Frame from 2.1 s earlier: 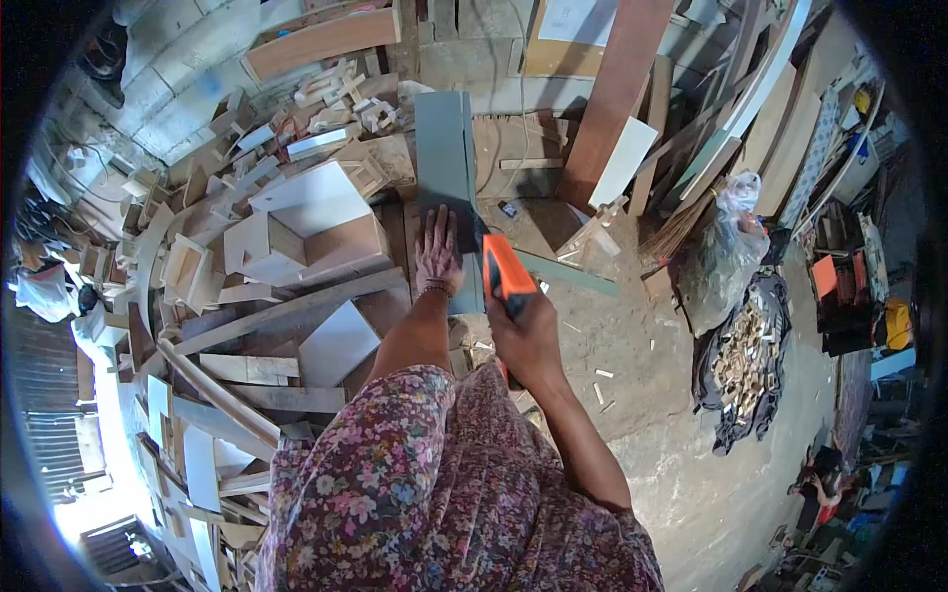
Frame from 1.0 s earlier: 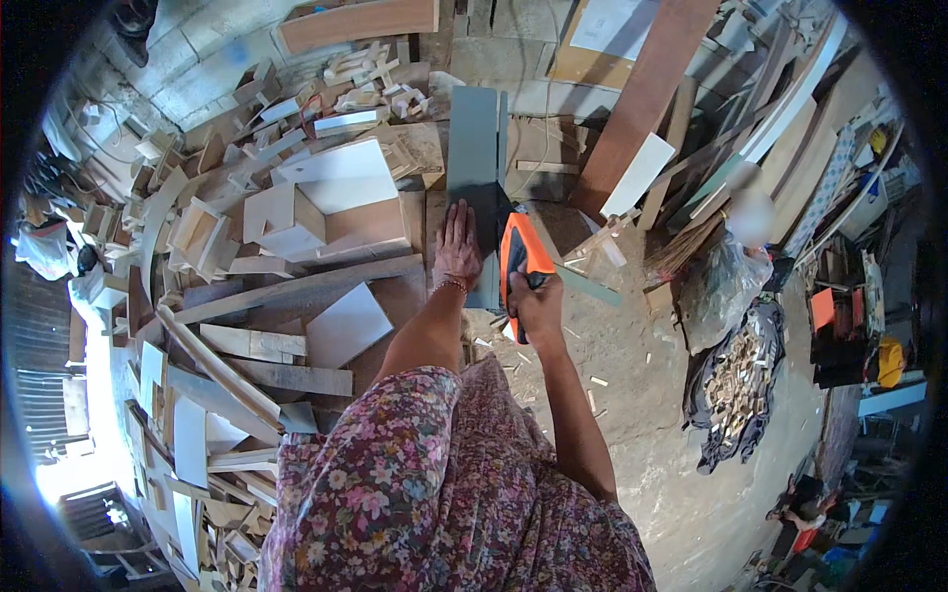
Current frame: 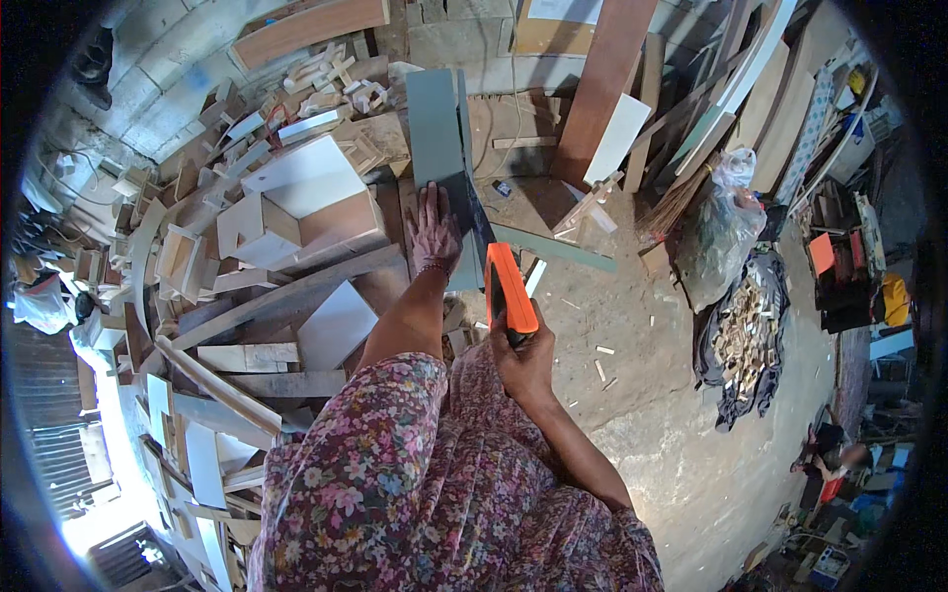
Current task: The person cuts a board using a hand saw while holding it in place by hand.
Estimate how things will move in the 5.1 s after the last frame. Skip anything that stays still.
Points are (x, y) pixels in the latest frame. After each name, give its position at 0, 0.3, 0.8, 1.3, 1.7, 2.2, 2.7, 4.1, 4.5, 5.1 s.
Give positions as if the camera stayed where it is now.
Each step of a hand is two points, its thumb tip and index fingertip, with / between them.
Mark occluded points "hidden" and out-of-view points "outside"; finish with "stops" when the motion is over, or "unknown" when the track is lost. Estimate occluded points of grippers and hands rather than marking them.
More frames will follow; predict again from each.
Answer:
hand saw with orange and black handle: (502, 277) (496, 257) (498, 225) (493, 234) (476, 237) (468, 234) (472, 238) (508, 291) (501, 238) (512, 242)
right hand: (498, 322)/(503, 309) (486, 303)/(496, 285) (494, 254)/(502, 237) (484, 270)/(494, 252) (467, 280)/(482, 260) (462, 275)/(478, 254) (466, 281)/(478, 260) (501, 334)/(509, 310) (490, 273)/(498, 258) (516, 275)/(518, 275)

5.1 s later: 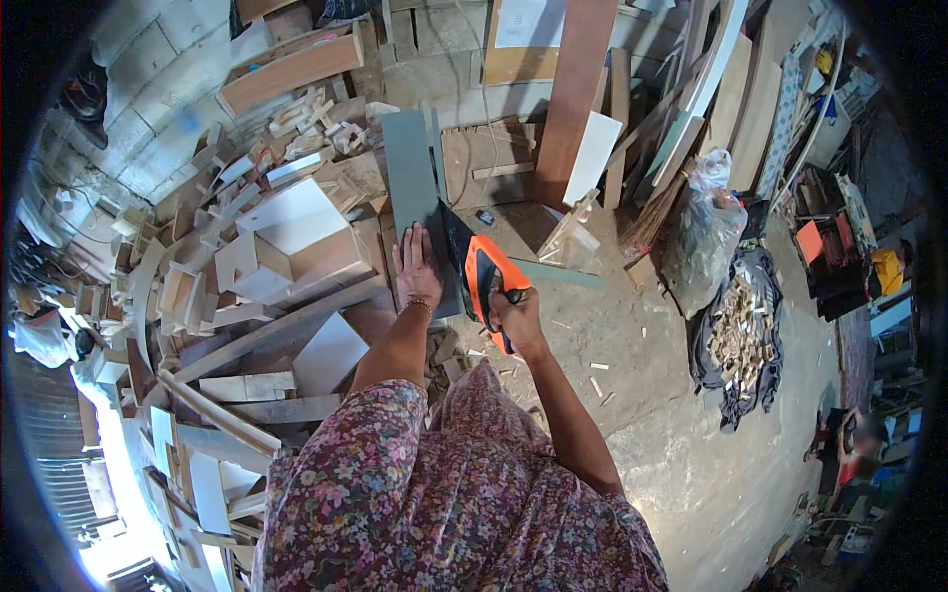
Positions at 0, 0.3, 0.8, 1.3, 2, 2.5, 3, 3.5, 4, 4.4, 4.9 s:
hand saw with orange and black handle: (486, 263) (464, 266) (477, 280) (478, 305) (469, 265) (463, 280) (477, 262) (483, 306) (476, 305) (480, 294) (463, 264)
right hand: (493, 295)/(495, 294) (463, 299)/(467, 274) (474, 323)/(483, 303) (477, 343)/(478, 333) (463, 298)/(467, 287) (459, 316)/(466, 297) (475, 295)/(479, 281) (485, 346)/(488, 331) (472, 353)/(477, 336) (480, 336)/(483, 315) (460, 297)/(468, 282)

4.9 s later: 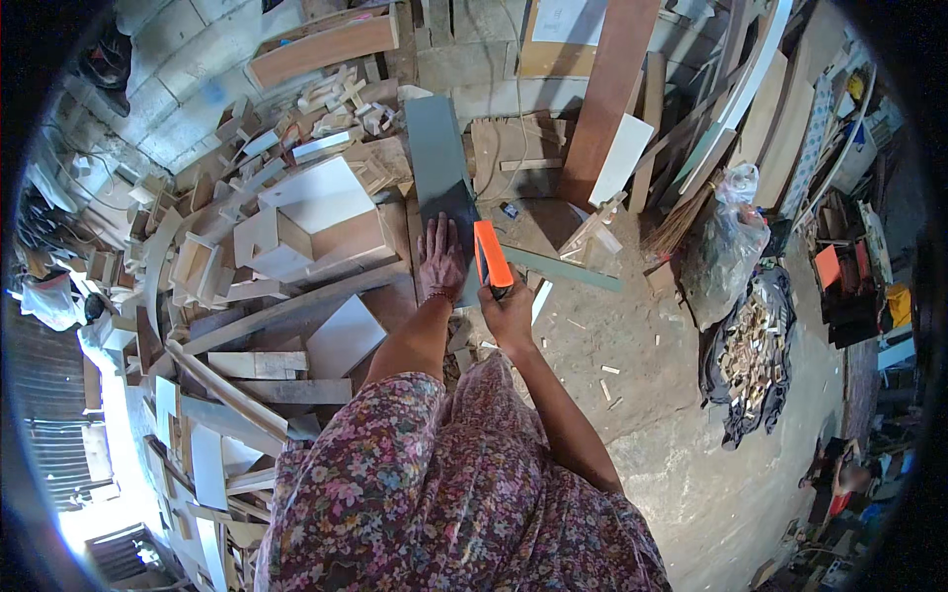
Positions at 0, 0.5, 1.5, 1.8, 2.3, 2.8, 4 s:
hand saw with orange and black handle: (490, 255) (478, 269) (498, 251) (482, 254) (503, 256) (481, 257) (504, 290)
right hand: (484, 288)/(493, 274) (474, 299)/(480, 290) (487, 281)/(494, 266) (476, 287)/(481, 277) (498, 286)/(501, 278) (477, 295)/(482, 276) (500, 329)/(507, 310)

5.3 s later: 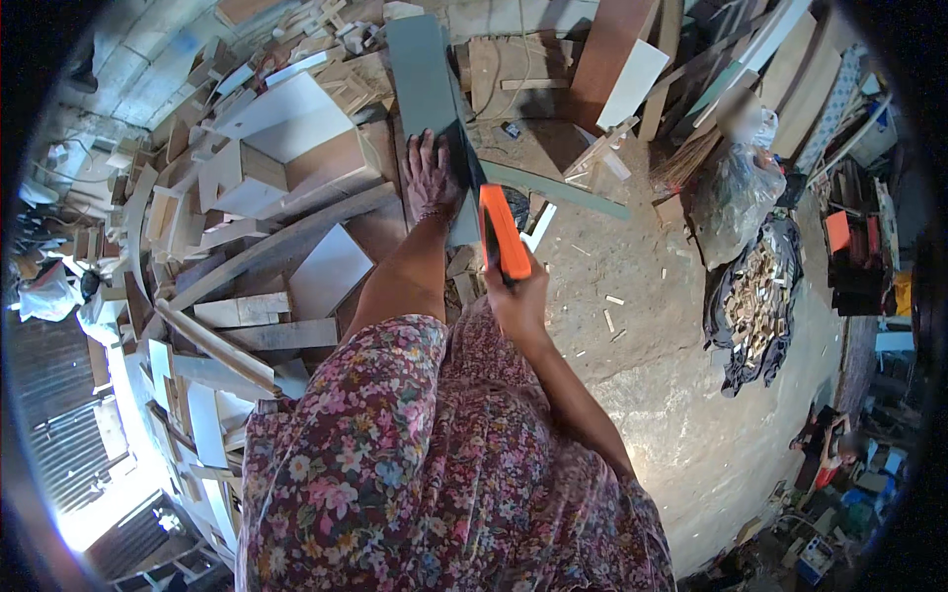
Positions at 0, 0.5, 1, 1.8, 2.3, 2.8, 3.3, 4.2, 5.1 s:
hand saw with orange and black handle: (499, 223) (505, 208) (511, 238) (493, 177) (514, 215) (510, 222) (500, 171) (481, 187) (500, 174)
left hand: (447, 169)/(444, 138) (451, 177)/(441, 146) (457, 160)/(451, 129) (453, 162)/(444, 129) (447, 159)/(441, 131) (455, 159)/(443, 129) (458, 160)/(449, 130) (447, 168)/(433, 134) (464, 159)/(451, 133)
right hand: (493, 269)/(496, 254) (494, 256)/(501, 238) (507, 292)/(510, 281) (488, 213)/(493, 198) (507, 256)/(511, 232) (499, 272)/(505, 249) (492, 201)/(494, 188) (477, 230)/(484, 218) (499, 193)/(503, 199)

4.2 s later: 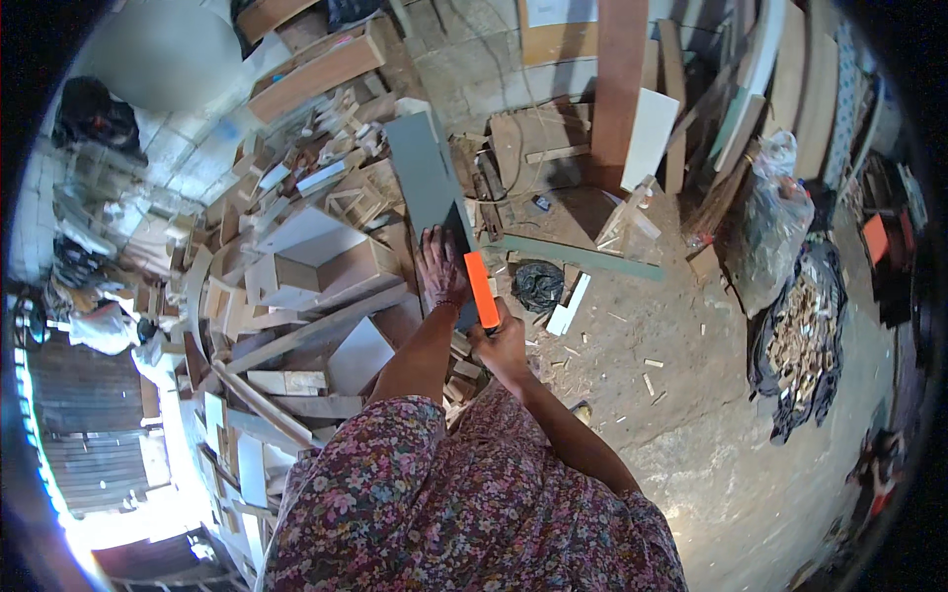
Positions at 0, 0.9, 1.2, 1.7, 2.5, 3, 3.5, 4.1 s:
hand saw with orange and black handle: (478, 284) (493, 272) (496, 266) (484, 259) (488, 237) (456, 237) (468, 242) (463, 244)
left hand: (460, 261)/(444, 231) (473, 252)/(460, 228) (459, 244)/(440, 222) (445, 233)/(425, 215) (462, 245)/(452, 218) (461, 243)/(448, 212) (463, 234)/(447, 203) (457, 227)/(436, 202)
right hand: (478, 324)/(483, 312) (492, 290)/(498, 293) (498, 281)/(501, 280) (472, 278)/(483, 273) (476, 250)/(484, 240) (443, 262)/(460, 240) (452, 268)/(470, 258) (452, 269)/(467, 264)

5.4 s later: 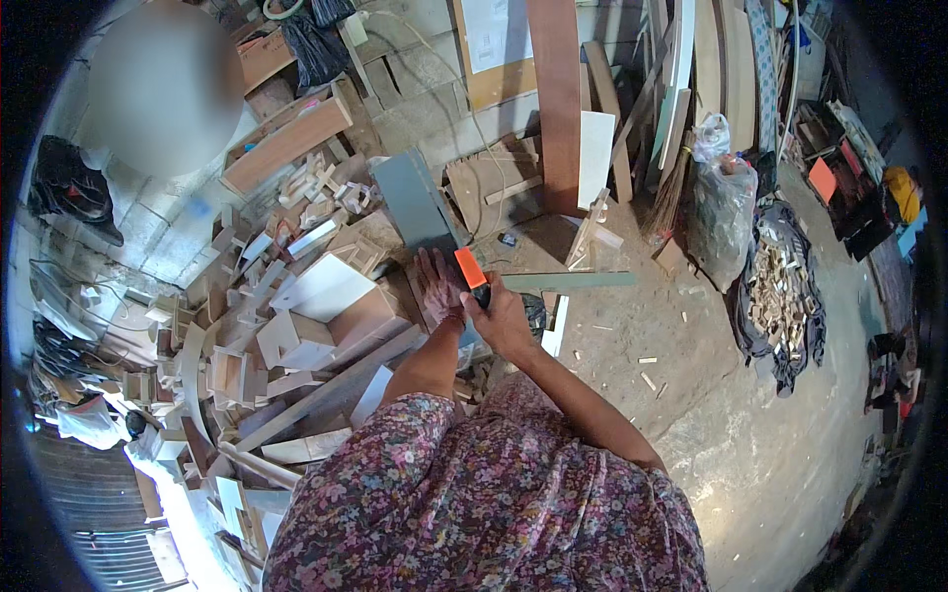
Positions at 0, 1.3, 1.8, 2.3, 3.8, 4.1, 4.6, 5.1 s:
hand saw with orange and black handle: (470, 269) (483, 269) (468, 263) (476, 281) (473, 267) (467, 274) (490, 311) (505, 322)
right hand: (463, 294)/(484, 277) (477, 289)/(493, 276) (461, 280)/(476, 261) (479, 312)/(488, 291) (472, 289)/(485, 276) (467, 300)/(477, 285) (488, 347)/(494, 333) (504, 355)/(505, 344)

